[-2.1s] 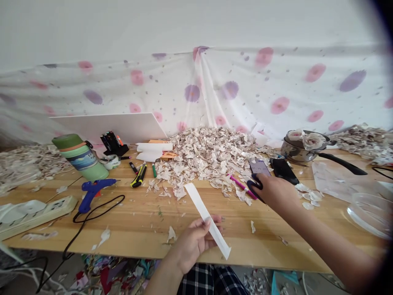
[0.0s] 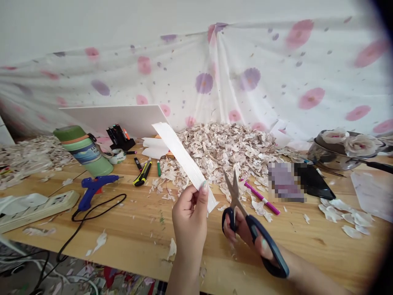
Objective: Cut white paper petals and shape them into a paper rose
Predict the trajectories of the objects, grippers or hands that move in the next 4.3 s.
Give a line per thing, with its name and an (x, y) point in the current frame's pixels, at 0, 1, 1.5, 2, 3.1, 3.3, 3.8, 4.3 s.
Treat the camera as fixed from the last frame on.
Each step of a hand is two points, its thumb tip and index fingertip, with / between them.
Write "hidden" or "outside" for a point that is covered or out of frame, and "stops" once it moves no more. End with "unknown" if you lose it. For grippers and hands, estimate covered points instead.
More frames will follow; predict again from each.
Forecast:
white paper strip: (185, 163) (182, 160) (186, 160) (189, 162) (216, 184) (229, 217) (229, 231) (240, 226)
navy-handled scissors: (241, 215) (232, 231) (232, 230) (232, 229) (232, 211) (235, 208) (233, 211) (233, 211)
left hand: (207, 185)/(208, 197) (204, 182)/(206, 190) (207, 182)/(207, 192) (208, 183)/(208, 188) (224, 212)/(228, 220) (237, 241)/(237, 255) (239, 254)/(235, 252) (238, 235)/(234, 224)
right hand: (258, 246)/(227, 228) (241, 258)/(230, 247) (243, 257)/(229, 248) (243, 251)/(230, 246) (234, 213)/(236, 210) (237, 214)/(236, 206) (239, 203)/(231, 204) (235, 208)/(233, 219)

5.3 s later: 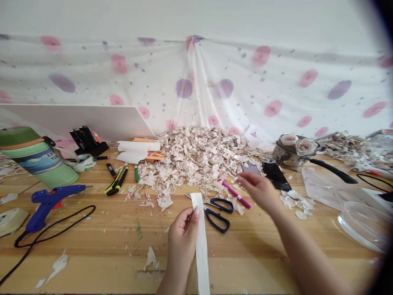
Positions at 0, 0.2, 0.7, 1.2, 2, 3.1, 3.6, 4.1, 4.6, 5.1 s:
white paper strip: (201, 246) (203, 244) (205, 240) (205, 240) (205, 244) (205, 243) (203, 249) (196, 242) (187, 225) (195, 229)
navy-handled scissors: (211, 210) (211, 210) (211, 210) (211, 210) (211, 210) (211, 210) (211, 210) (211, 210) (211, 207) (224, 185)
left hand: (201, 208)/(200, 209) (203, 209)/(203, 211) (206, 209)/(205, 212) (207, 211)/(205, 212) (207, 213)/(203, 213) (204, 211)/(206, 215) (203, 211)/(206, 213) (191, 204)/(194, 207) (180, 186)/(180, 186) (188, 186)/(190, 190)
right hand: (238, 178)/(236, 182) (264, 168)/(273, 171) (262, 171)/(279, 172) unknown

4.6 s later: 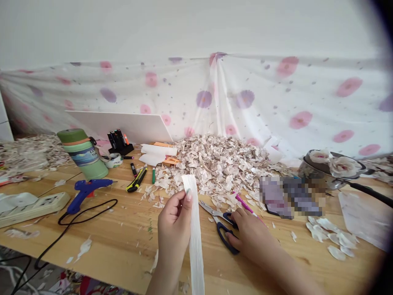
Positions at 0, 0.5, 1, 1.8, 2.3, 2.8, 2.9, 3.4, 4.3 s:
white paper strip: (195, 236) (203, 242) (213, 236) (219, 231) (217, 232) (218, 230) (217, 229) (216, 228) (214, 225)
navy-handled scissors: (221, 221) (237, 200) (234, 218) (230, 236) (228, 236) (228, 235) (227, 234) stops
left hand: (192, 194)/(192, 194) (200, 196)/(201, 199) (209, 191)/(207, 193) (212, 195)/(211, 194) (213, 194)/(211, 195) (211, 193)/(210, 193) (211, 193)/(209, 193) stops
right hand: (230, 232)/(231, 225) (237, 207)/(233, 205) (244, 241)/(220, 221) (227, 249)/(205, 230) (223, 243)/(220, 246) (222, 243)/(219, 245) (221, 244)/(218, 246) (220, 241)/(222, 246) (213, 243)/(226, 247)

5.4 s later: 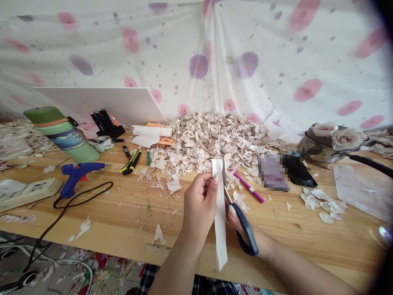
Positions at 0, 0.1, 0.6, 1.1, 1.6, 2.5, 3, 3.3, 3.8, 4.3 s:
white paper strip: (220, 215) (220, 215) (220, 215) (220, 214) (214, 208) (175, 202) (210, 251) (217, 223) (207, 197) (206, 196)
navy-handled scissors: (233, 206) (233, 206) (234, 203) (232, 201) (232, 190) (215, 187) stops
left hand: (217, 177)/(217, 179) (218, 178)/(217, 180) (218, 180)/(218, 181) (217, 178)/(217, 180) (206, 175)/(202, 175) (163, 187)/(147, 183) (223, 219)/(217, 204) (221, 225)/(217, 215) (182, 205)/(180, 200) (176, 204)/(174, 200)
right hand: (226, 209)/(208, 198) (226, 207)/(209, 195) (226, 205)/(219, 211) (222, 203)/(227, 215) (223, 192)/(231, 202) (223, 194)/(219, 187) (220, 194)/(219, 202) (235, 177)/(233, 186) (241, 175)/(239, 180) (239, 178)/(238, 183)

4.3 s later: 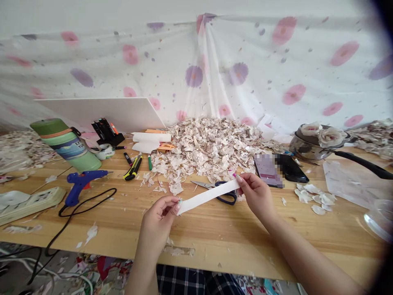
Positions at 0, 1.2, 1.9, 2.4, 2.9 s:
white paper strip: (208, 196) (214, 177) (215, 223) (203, 205) (198, 206)
left hand: (180, 204)/(178, 201) (183, 176)/(185, 165) (210, 243)/(205, 229) (185, 219)/(185, 217) (176, 215)/(176, 209)
right hand: (237, 177)/(236, 182) (255, 168)/(252, 175) (235, 179)/(234, 184) (234, 178)/(235, 185) (226, 190)/(227, 193)

